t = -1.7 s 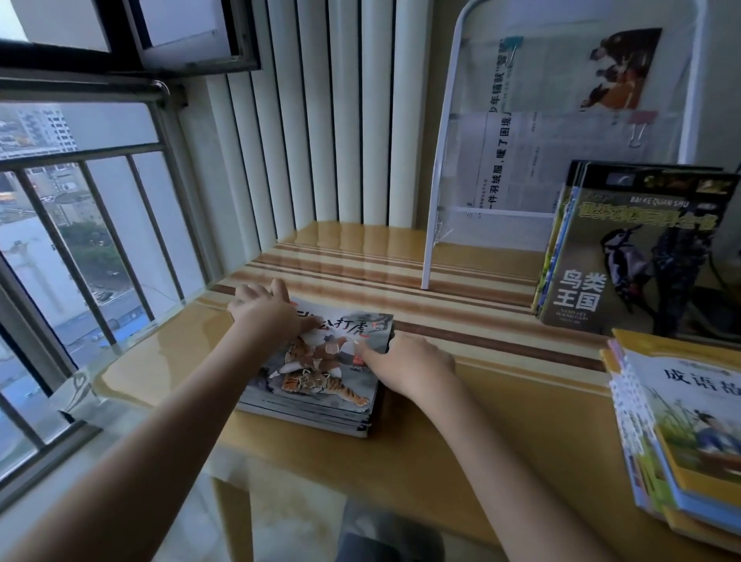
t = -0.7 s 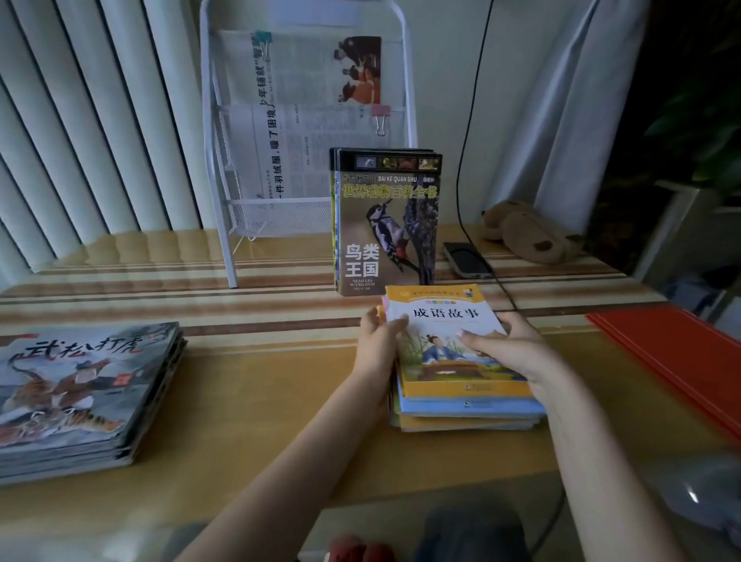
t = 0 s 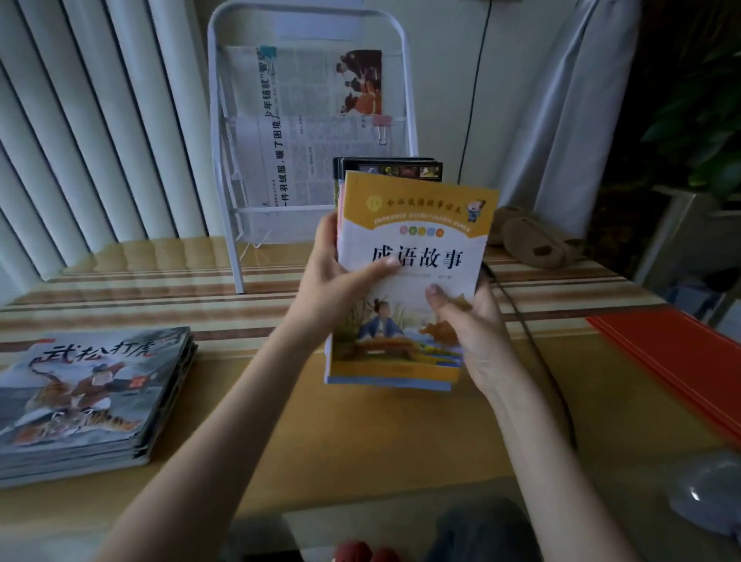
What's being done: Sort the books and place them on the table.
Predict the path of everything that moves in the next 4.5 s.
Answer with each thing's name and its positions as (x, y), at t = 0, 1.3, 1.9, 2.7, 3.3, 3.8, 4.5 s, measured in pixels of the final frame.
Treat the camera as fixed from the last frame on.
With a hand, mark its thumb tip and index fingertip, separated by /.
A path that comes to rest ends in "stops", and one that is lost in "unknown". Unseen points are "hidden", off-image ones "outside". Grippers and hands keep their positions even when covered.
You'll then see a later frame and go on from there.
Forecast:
stack of yellow idiom story books: (408, 278) (274, 355) (274, 372) stops
stack of dark bird encyclopedia books: (388, 168) (388, 168) (388, 168) (388, 168) (384, 214) (424, 203) (438, 289)
left hand: (393, 265)/(365, 220) (260, 309)/(248, 328) (241, 329)/(218, 331) (316, 243)/(299, 248) (366, 224)/(348, 238) (391, 206)/(374, 219) (414, 260)/(385, 269)
right hand: (425, 294)/(444, 260) (294, 301)/(310, 318) (287, 326)/(330, 348) (344, 268)/(364, 251) (404, 227)/(421, 236) (443, 216)/(482, 216) (474, 267)/(486, 285)

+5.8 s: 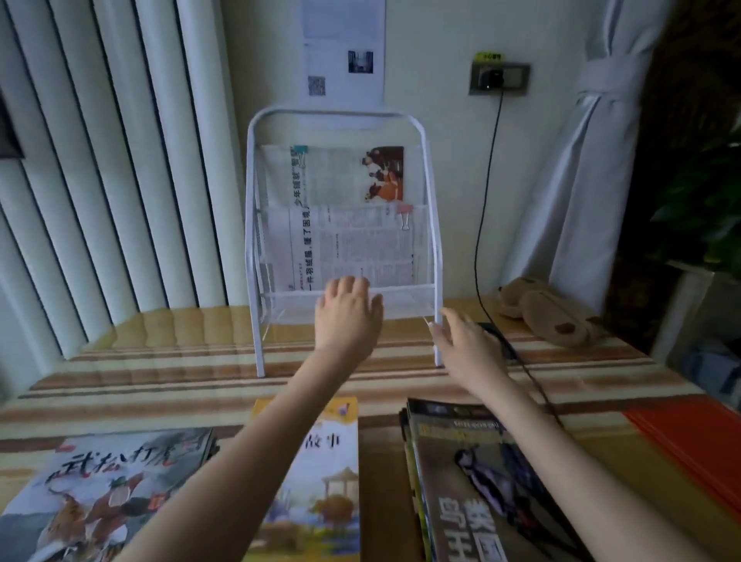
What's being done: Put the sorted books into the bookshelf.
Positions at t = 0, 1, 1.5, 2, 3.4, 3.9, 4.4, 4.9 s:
stack of yellow idiom story books: (313, 487) (313, 487) (313, 487) (302, 485) (308, 412) (302, 287) (286, 254) (281, 275)
left hand: (379, 291)/(365, 282) (232, 250)/(229, 271) (237, 334)/(199, 313) (279, 421)/(268, 418) (296, 367)/(276, 331) (289, 255)/(266, 242) (277, 225)/(259, 219) (262, 201)/(266, 223)
right hand: (430, 322)/(436, 310) (442, 276)/(444, 290) (365, 354)/(406, 318) (318, 438)/(361, 395) (316, 381)/(334, 342) (315, 258)/(334, 236) (292, 225)/(310, 211) (304, 201)/(298, 205)

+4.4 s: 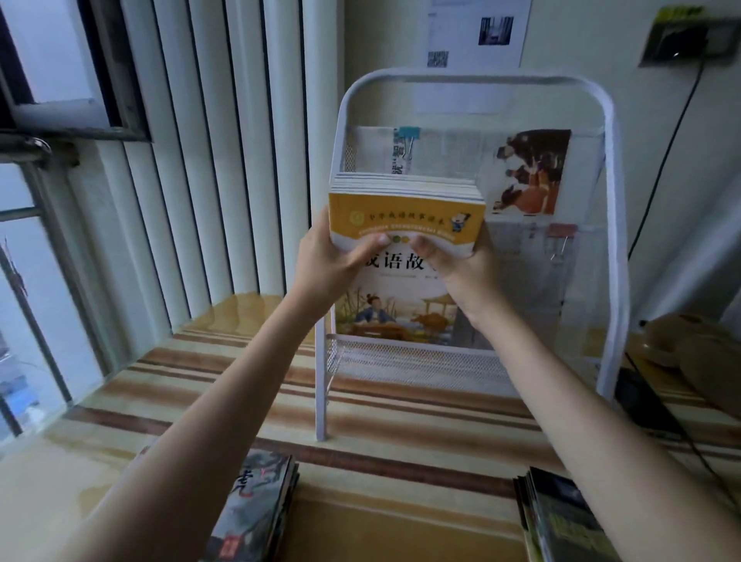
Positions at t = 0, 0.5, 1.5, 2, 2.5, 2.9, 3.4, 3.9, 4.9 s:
stack of yellow idiom story books: (402, 272) (391, 298) (386, 304) stops
stack of gray tiger-cover books: (249, 504) (249, 504) (249, 504) outside outside outside (289, 534) (295, 525) (311, 525)
left hand: (395, 235)/(368, 222) (379, 202)/(375, 227) (322, 287)/(332, 321) (169, 461)/(135, 487) (161, 445)/(153, 447) (184, 437)/(164, 444) (267, 499)/(232, 408) (252, 458)/(246, 438) (250, 444)/(254, 449)
right hand: (413, 236)/(430, 216) (431, 205)/(417, 208) (422, 327)/(468, 291) (226, 509)/(290, 459) (220, 510)/(267, 481) (208, 506)/(293, 446) (330, 488)/(354, 420) (319, 464)/(336, 441) (347, 435)/(368, 462)

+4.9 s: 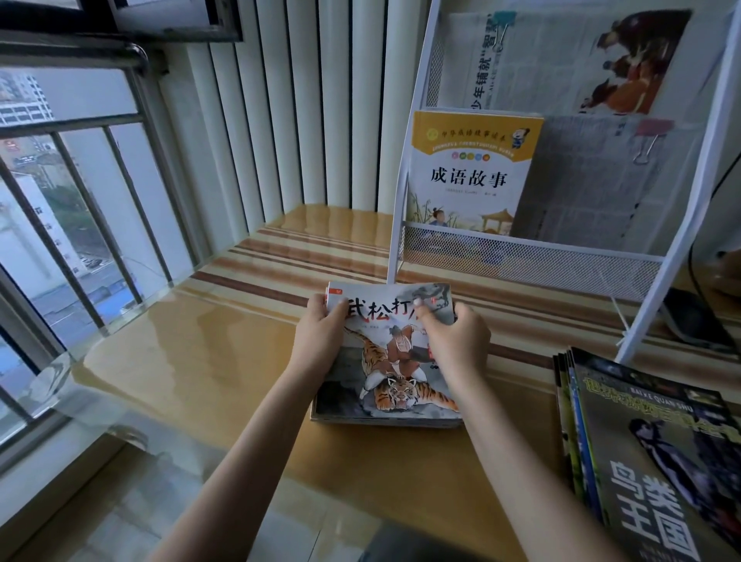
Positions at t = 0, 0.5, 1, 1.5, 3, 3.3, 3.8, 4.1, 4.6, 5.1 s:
stack of gray tiger-cover books: (388, 353) (405, 311) (452, 126) (522, 34) (493, 83) stops
stack of goddess-cover books: hidden (384, 381) (384, 381) hidden (381, 366) (380, 363) (396, 362) (399, 362) (418, 291) (440, 333)
left hand: (342, 294)/(344, 300) (387, 295)/(367, 264) (421, 153)/(388, 120) (504, 37)/outside (363, 315)/(349, 306) (347, 315)/(330, 295) (368, 323)/(345, 299) (369, 324)/(344, 298) (387, 267)/(376, 260) (396, 259)/(404, 281)
right hand: (418, 298)/(432, 323) (436, 267)/(453, 251) (491, 133)/(490, 123) (546, 35)/(564, 19) (409, 338)/(440, 319) (411, 338)/(435, 330) (426, 324)/(441, 327) (435, 325)/(434, 331) (445, 269)/(452, 257) (492, 260)/(498, 296)

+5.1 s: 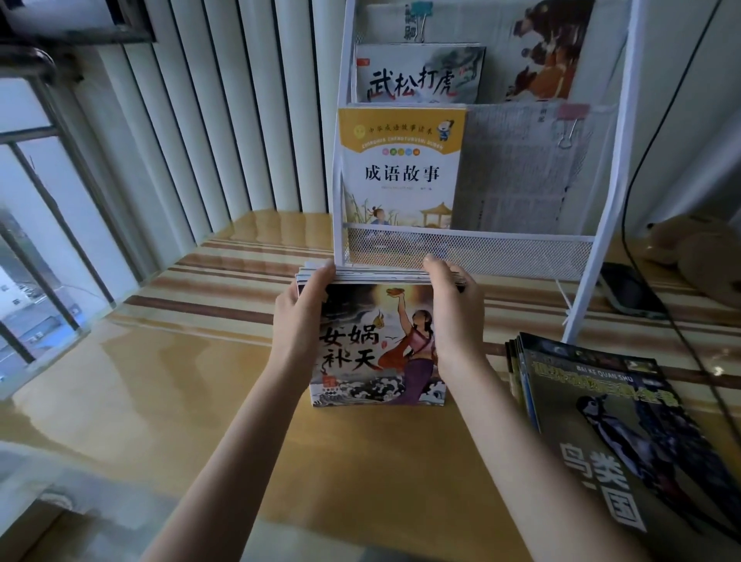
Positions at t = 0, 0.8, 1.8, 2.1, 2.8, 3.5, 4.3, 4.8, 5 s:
stack of gray tiger-cover books: (418, 76) (418, 76) (418, 76) (418, 76) (401, 63) (406, 60) (404, 64) (409, 62) (410, 63)
stack of goddess-cover books: (377, 340) (469, 97) (552, 62) (549, 80) (542, 84) (549, 82) stops
left hand: (330, 265)/(343, 286) (451, 56)/(412, 63) (538, 51)/outside (516, 96)/(495, 22) (486, 101)/(495, 32) (482, 104)/(476, 37) (472, 90)/(464, 36) (481, 100)/(473, 35) (477, 97)/(470, 34)
right hand: (429, 255)/(437, 292) (515, 2)/outside (586, 20)/outside (568, 73)/(587, 46) (509, 70)/(516, 39) (474, 63)/(491, 49) (470, 61)/outside (486, 80)/(512, 19) (478, 84)/(503, 36)

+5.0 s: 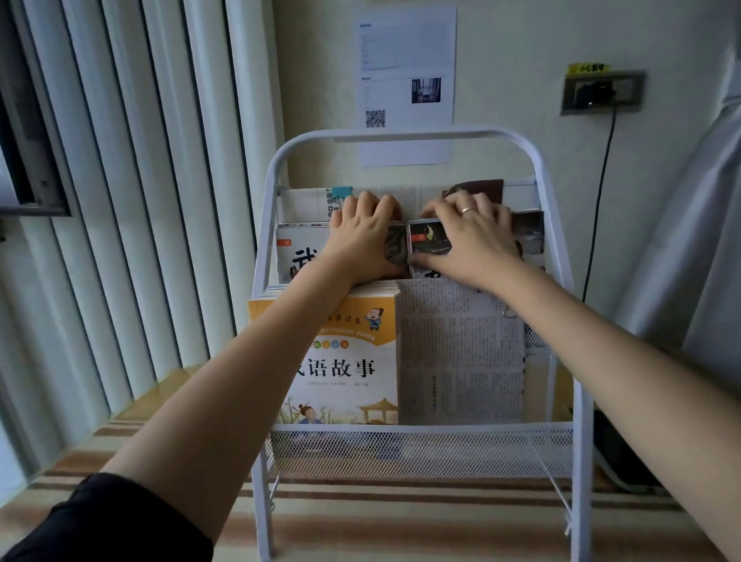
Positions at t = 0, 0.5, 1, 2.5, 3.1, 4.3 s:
stack of dark bird encyclopedia books: hidden outside outside outside (517, 290) (482, 354)
stack of gray tiger-cover books: (324, 253) (323, 251) (324, 279) stops
stack of goddess-cover books: (475, 250) (476, 248) (502, 258) stops
left hand: (409, 264)/(393, 209) (383, 243)/(391, 211) (442, 441)/(472, 415) outside/(439, 510) (470, 240)/(432, 237) (443, 264)/(409, 246)
right hand: (407, 256)/(425, 211) (405, 253)/(432, 210) (577, 441)/(563, 410) outside/(613, 472) (591, 175)/(608, 167) (460, 285)/(456, 241)

